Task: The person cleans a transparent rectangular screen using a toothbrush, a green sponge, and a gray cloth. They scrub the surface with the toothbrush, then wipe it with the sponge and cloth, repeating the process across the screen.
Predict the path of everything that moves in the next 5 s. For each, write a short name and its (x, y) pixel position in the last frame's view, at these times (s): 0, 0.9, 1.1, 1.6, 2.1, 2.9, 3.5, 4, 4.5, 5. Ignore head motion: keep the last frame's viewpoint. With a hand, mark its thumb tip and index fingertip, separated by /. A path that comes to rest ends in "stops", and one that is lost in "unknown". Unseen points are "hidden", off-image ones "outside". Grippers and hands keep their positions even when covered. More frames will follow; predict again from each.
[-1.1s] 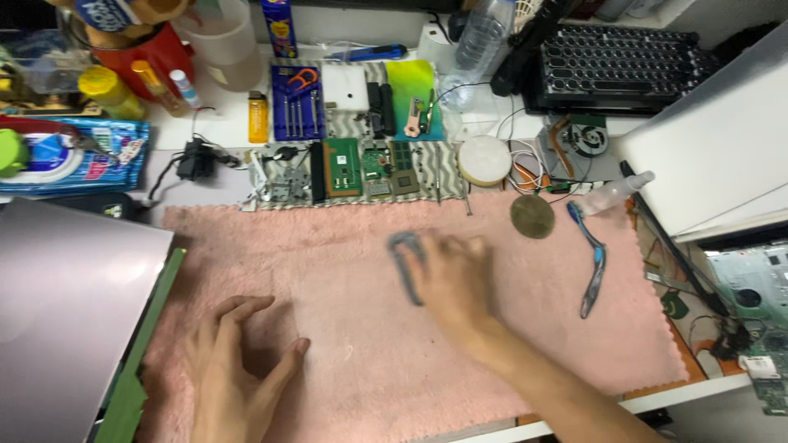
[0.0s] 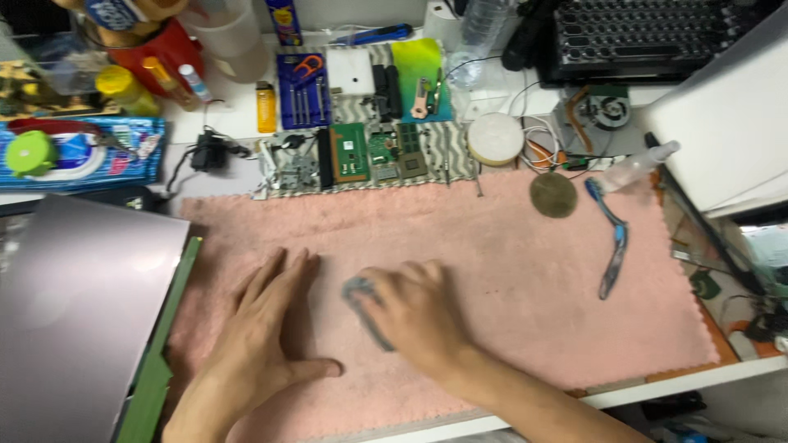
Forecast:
gray cloth: (363, 305) (327, 378) (368, 345) (562, 267) (324, 238) (337, 386) (347, 248) (396, 369) (411, 301) (450, 232)
left hand: (339, 376)/(308, 256) (324, 316)/(331, 269) (326, 318)/(326, 269) (326, 321)/(318, 297) (314, 323)/(295, 304) (294, 312)/(297, 257) (318, 300)/(320, 262) stops
right hand: (358, 297)/(366, 279) (314, 372)/(329, 348) (368, 341)/(378, 322) (549, 273)/(575, 270) (347, 244)/(325, 225) (361, 387)/(329, 378) (369, 265)/(345, 248) (415, 367)/(394, 356) (437, 312)/(406, 296) (472, 244)/(439, 222)

